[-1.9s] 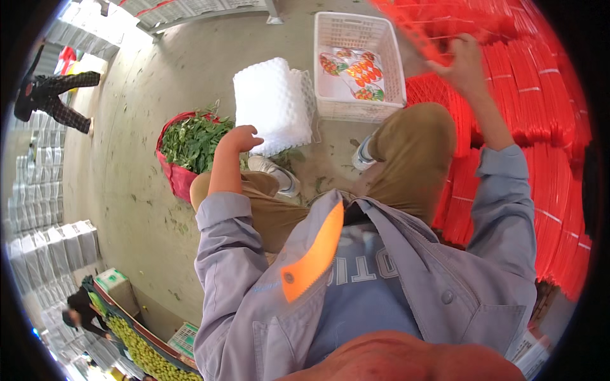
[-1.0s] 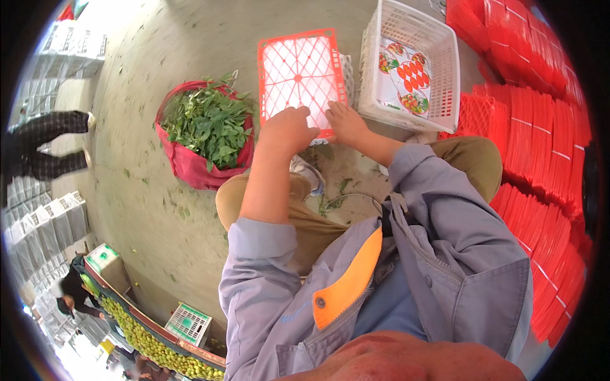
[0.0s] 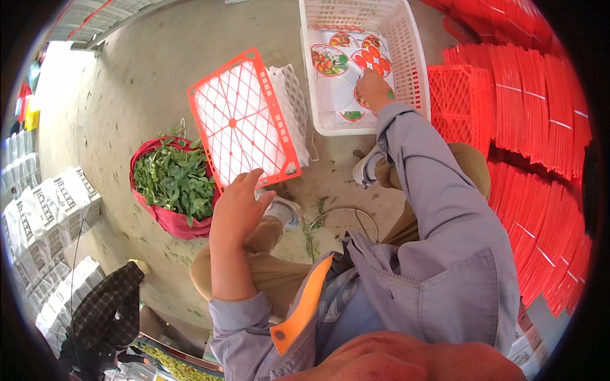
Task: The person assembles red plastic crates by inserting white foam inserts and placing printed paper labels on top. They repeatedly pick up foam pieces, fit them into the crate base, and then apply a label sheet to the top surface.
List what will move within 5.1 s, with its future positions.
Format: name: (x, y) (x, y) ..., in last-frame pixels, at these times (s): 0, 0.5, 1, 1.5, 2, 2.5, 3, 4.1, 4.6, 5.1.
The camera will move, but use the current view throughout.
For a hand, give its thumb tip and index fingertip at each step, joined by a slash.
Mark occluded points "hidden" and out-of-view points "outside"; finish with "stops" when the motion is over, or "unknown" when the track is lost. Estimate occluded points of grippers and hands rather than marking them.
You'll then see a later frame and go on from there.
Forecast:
sheet of red oval stickers: (370, 63) (313, 74) (283, 142) (281, 154) (377, 64) (376, 97) stops
sheet of round fruit labels: (339, 93) (339, 93) (339, 93) (339, 93) (339, 93) (339, 84) (331, 47) (287, 158) (290, 159) (285, 163)
round fruit label: hidden hidden hidden hidden hidden hidden hidden (254, 133) (247, 141) (240, 150)
left hand: (270, 194)/(258, 172) (277, 149)/(282, 130) (298, 153)/(293, 159) (305, 175)/(305, 167) (320, 156)/(318, 133) (310, 193)/(305, 173) (309, 151)/(291, 125) (264, 164)/(268, 159) (270, 173)/(263, 173) (267, 176)/(261, 178)
right hand: (361, 77)/(367, 71) (364, 83)/(353, 60) (332, 158)/(313, 149) (315, 172)/(306, 158) (389, 61)/(396, 47) (327, 122)/(327, 94) (335, 68)/(339, 59) (268, 163)/(263, 145) (273, 167)/(259, 157) (268, 169)/(256, 160)

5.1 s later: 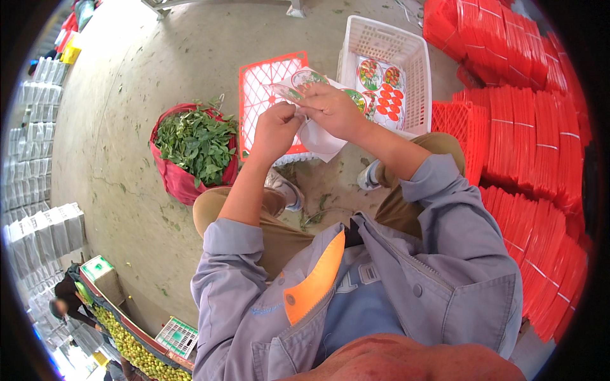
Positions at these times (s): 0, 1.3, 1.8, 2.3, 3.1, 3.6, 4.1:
sheet of round fruit labels: (317, 112) (300, 102) (313, 99) (301, 104) (381, 134) (371, 120) (371, 120)
round fruit label: (288, 93) (310, 91) (307, 80) (320, 95) (345, 88) (269, 91) (272, 98)
left hand: (301, 119)/(295, 122) (271, 109)/(275, 103) (283, 111)/(286, 102) (260, 109)/(259, 101) (351, 139)/(350, 122) (286, 133)/(284, 130) (271, 116)/(264, 113)
right hand: (304, 112)/(298, 103) (333, 92)/(323, 96) (320, 93)/(313, 103) (349, 103)/(343, 106) (379, 70)/(378, 64) (282, 88)/(284, 87) (283, 97)/(284, 97)

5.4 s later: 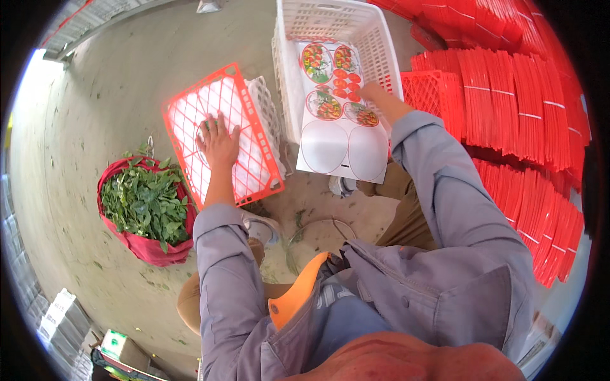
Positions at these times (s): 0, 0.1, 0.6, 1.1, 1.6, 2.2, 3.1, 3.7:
sheet of red oval stickers: (347, 85) (347, 85) (347, 85) (339, 86) (368, 39) (232, 263) (229, 273) (257, 213)
left hand: (237, 126)/(218, 111) (235, 126)/(217, 111) (278, 216)/(274, 182) (268, 204)/(262, 175) (268, 166)/(250, 130) (262, 170)/(263, 158) (268, 182)/(262, 179) (255, 176)/(251, 142)
right hand: (352, 91)/(359, 92) (348, 106)/(358, 109) (338, 116)/(348, 104) (341, 99)/(346, 70) (368, 44)/(357, 16) (281, 172)/(276, 150) (289, 176)/(281, 171) (292, 149)/(285, 143)

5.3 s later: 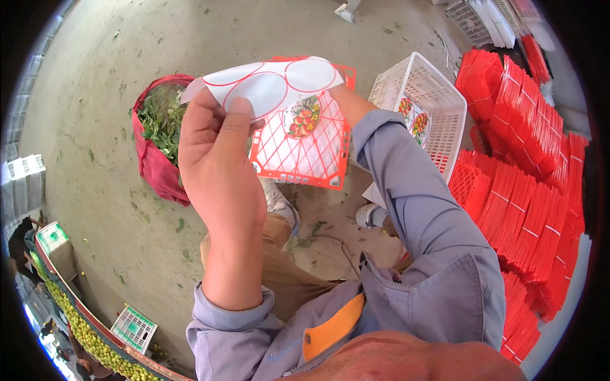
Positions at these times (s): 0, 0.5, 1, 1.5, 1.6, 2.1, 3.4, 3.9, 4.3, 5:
sheet of red oval stickers: (262, 86) (279, 85) (281, 87) (361, 111) (379, 141) (378, 145) (375, 107) (312, 87) (328, 83) (270, 86)
red oval sticker: hidden hidden hidden hidden hidden (435, 209) (406, 198) (357, 127) (374, 141) (302, 170)
left hand: (237, 99)/(235, 79) (257, 104)/(249, 83) (263, 106)/(261, 86) (348, 161)/(352, 127) (363, 178)/(369, 143) (390, 163)/(390, 150) (361, 149)/(354, 127) (317, 117)/(309, 98) (330, 129)/(334, 107) (243, 84)/(238, 56)
right hand: (316, 71)/(315, 71) (313, 77)/(312, 75) (314, 86)/(316, 78) (403, 114)/(388, 86) (426, 128)/(415, 98) (411, 174)/(423, 160) (415, 152)/(406, 145) (374, 136)/(358, 137) (371, 117)/(362, 119) (317, 157)/(315, 158)

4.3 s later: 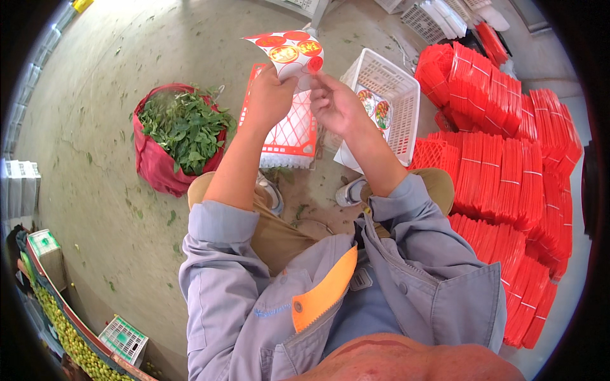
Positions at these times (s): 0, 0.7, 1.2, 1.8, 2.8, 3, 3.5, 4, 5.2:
red plastic lattice lid: (289, 119) (289, 119) (289, 119) (289, 119) (289, 119) (289, 119) (279, 103) (260, 60) (224, 257)
sheet of red oval stickers: (289, 52) (253, 59) (253, 59) (252, 59) (291, 48) (351, 100) (398, 103) (401, 98) (389, 102)
red oval sticker: (315, 65) (278, 126) (277, 140) (278, 139) (273, 134) (273, 134) (267, 142) hidden hidden
white foam net sheet: (289, 126) (289, 126) (289, 126) (289, 126) (289, 126) (289, 126) (280, 119) (249, 70) (225, 260)
left hand: (292, 78)/(294, 66) (237, 57)/(234, 42) (238, 50)/(235, 42) (241, 50)/(239, 42) (295, 76)/(295, 67) (340, 125)/(339, 112) (302, 158)/(300, 133) (227, 60)/(223, 58) (244, 293)/(243, 288)
right hand: (321, 73)/(315, 76) (290, 125)/(289, 128) (282, 138)/(284, 140) (282, 142)/(288, 140) (332, 95)/(306, 104) (377, 88)/(358, 86) (415, 105)/(411, 100) (416, 100)/(413, 96) (405, 103)/(398, 100)

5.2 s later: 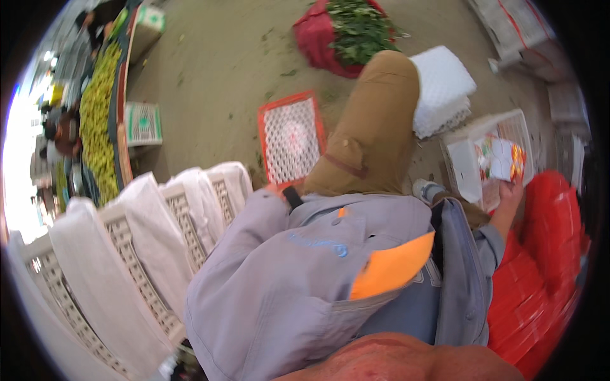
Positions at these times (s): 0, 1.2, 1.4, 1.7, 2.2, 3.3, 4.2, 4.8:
red plastic lattice lid: (496, 235) (496, 235) (496, 235) (496, 235) (484, 238) (490, 236) (513, 117) (434, 78)
sheet of red oval stickers: (507, 160) (496, 176) (484, 161) (469, 138) (470, 82) (447, 58) outside (453, 4)
left hand: (277, 178)/(280, 175) (438, 137)/(444, 127) (453, 143)/(454, 132) (462, 137)/(466, 132) (465, 82)/(467, 74) (447, 54)/(448, 44) outside outside
right hand: (516, 172)/(513, 165) (502, 180)/(497, 178) (492, 166)/(485, 165) (510, 184)/(513, 183) (461, 249)/(461, 251) (473, 255)/(473, 254) (511, 148)/(519, 146) (425, 103)/(429, 101)

